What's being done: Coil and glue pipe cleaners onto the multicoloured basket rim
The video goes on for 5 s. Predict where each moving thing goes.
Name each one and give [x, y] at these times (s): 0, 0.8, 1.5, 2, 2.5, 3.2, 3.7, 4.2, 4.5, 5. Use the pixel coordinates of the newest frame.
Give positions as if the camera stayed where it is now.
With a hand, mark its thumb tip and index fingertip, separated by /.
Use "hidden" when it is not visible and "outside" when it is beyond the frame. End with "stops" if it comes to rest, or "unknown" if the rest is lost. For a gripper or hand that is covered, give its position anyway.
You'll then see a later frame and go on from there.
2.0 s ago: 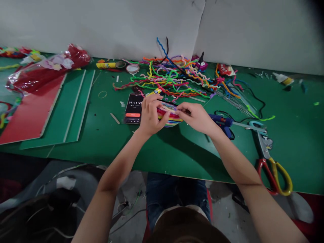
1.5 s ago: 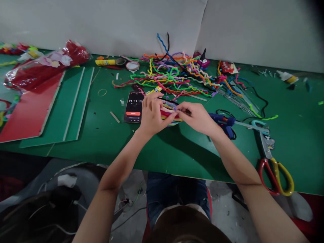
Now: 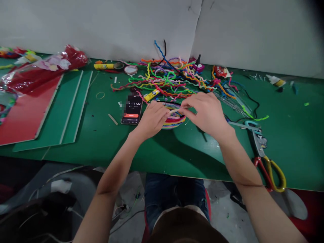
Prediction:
multicoloured pipe cleaner basket: [172, 117] [170, 115] [168, 115] [168, 115] [168, 114] [168, 114] [166, 114] [166, 114] [167, 114] [166, 119]
cream pipe cleaner: [175, 111] [182, 99] [181, 99] [181, 98] [181, 98] [182, 99] [168, 110] [169, 108] [169, 109] [165, 111]
blue hot glue gun: hidden hidden [199, 119] [199, 119] [210, 118] [219, 122] stops
left hand: [170, 114]/[167, 118] [164, 109]/[163, 114] [164, 109]/[163, 114] [164, 110]/[163, 114] [163, 110]/[163, 114] [163, 109]/[162, 114] [167, 112]/[162, 112] [170, 116]/[162, 113] [169, 116]/[161, 114] [161, 117]/[153, 115]

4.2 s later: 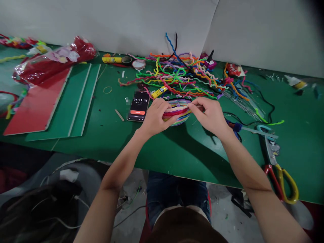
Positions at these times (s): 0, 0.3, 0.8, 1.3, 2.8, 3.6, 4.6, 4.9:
multicoloured pipe cleaner basket: [175, 113] [175, 114] [175, 120] [175, 116] [176, 120] [178, 119] [175, 116] [176, 115]
cream pipe cleaner: [178, 108] [177, 109] [174, 111] [176, 104] [176, 111] [190, 110] [177, 114] [178, 102]
blue hot glue gun: [233, 128] [233, 128] [233, 128] [233, 128] [233, 128] hidden [229, 120] [230, 125]
left hand: [178, 116]/[170, 112] [177, 116]/[169, 114] [169, 117]/[161, 114] [162, 107]/[162, 103] [173, 111]/[174, 110] [172, 111]/[174, 114] [175, 122]/[173, 115] [168, 112]/[170, 112]
right hand: [188, 105]/[190, 111] [185, 106]/[192, 104] [188, 112]/[184, 114] [189, 108]/[191, 117] [181, 112]/[181, 111] [207, 112]/[206, 98] [220, 126]/[221, 125] [213, 128]/[216, 127]

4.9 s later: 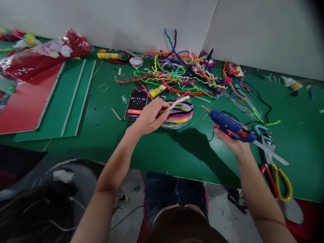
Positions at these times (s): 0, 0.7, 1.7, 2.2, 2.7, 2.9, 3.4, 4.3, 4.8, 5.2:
cream pipe cleaner: [178, 102] [179, 99] [176, 93] [180, 110] [178, 108] [177, 106] [173, 108] [175, 107] [172, 111] [173, 109]
blue hot glue gun: [231, 126] [207, 125] [225, 116] [228, 116] stops
left hand: [168, 112]/[170, 112] [171, 111]/[169, 110] [168, 107]/[166, 98] [174, 117]/[170, 110] [174, 116]/[170, 112] [174, 116]/[170, 112] [174, 117]/[165, 113] [177, 119]/[159, 117] [173, 118]/[157, 115] [169, 110]/[166, 105]
right hand: [212, 128]/[216, 128] [198, 128]/[204, 130] [216, 117]/[225, 117] [219, 134]/[230, 129] [178, 111]/[179, 107] [180, 106]/[180, 106] [186, 108]/[185, 111] [185, 106]/[188, 109] [184, 114]/[184, 113] [183, 115]/[179, 116]

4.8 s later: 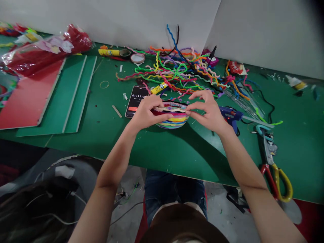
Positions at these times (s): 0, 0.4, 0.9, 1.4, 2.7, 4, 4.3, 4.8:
multicoloured pipe cleaner basket: [173, 115] [171, 113] [172, 108] [170, 107] [169, 108] [173, 107] stops
cream pipe cleaner: [174, 109] [174, 107] [175, 103] [171, 103] [172, 108] [173, 104] [174, 108] [173, 102]
blue hot glue gun: [230, 115] [230, 115] [230, 115] [230, 115] [230, 115] [230, 115] [226, 113] [213, 116]
left hand: [174, 116]/[158, 113] [170, 107]/[167, 103] [169, 106]/[171, 102] [169, 106]/[169, 103] [170, 110]/[169, 104] [167, 105]/[167, 109] [171, 109]/[169, 110] [169, 103]/[168, 106]
right hand: [185, 112]/[185, 111] [185, 113]/[181, 115] [182, 106]/[177, 108] [179, 103]/[174, 106] [174, 110]/[175, 100] [224, 131]/[243, 125] [217, 122]/[219, 120] [199, 121]/[205, 122]

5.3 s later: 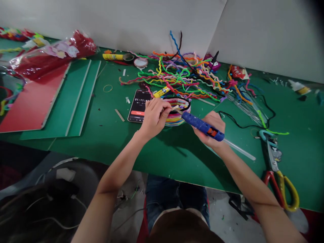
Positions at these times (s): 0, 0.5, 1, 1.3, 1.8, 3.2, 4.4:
blue hot glue gun: [204, 126] [205, 126] [222, 112] [228, 112] [231, 112] stops
left hand: [170, 108]/[170, 111] [171, 108]/[170, 111] [170, 108]/[170, 111] [169, 107]/[170, 108] [168, 107]/[173, 107] [175, 116]/[174, 109] [175, 116]/[170, 109]
right hand: [193, 127]/[199, 129] [194, 126]/[199, 128] [207, 113]/[213, 118] [219, 114]/[225, 116] [231, 132]/[240, 125] [177, 110]/[175, 103] [177, 109]/[176, 102]

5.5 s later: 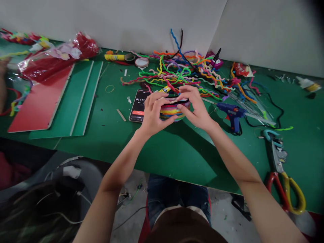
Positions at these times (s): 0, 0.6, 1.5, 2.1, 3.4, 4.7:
right hand: [178, 106]/[175, 100] [174, 113]/[173, 102] [177, 109]/[177, 98] [179, 108]/[176, 105] [180, 109]/[180, 109] [179, 111]/[178, 105]

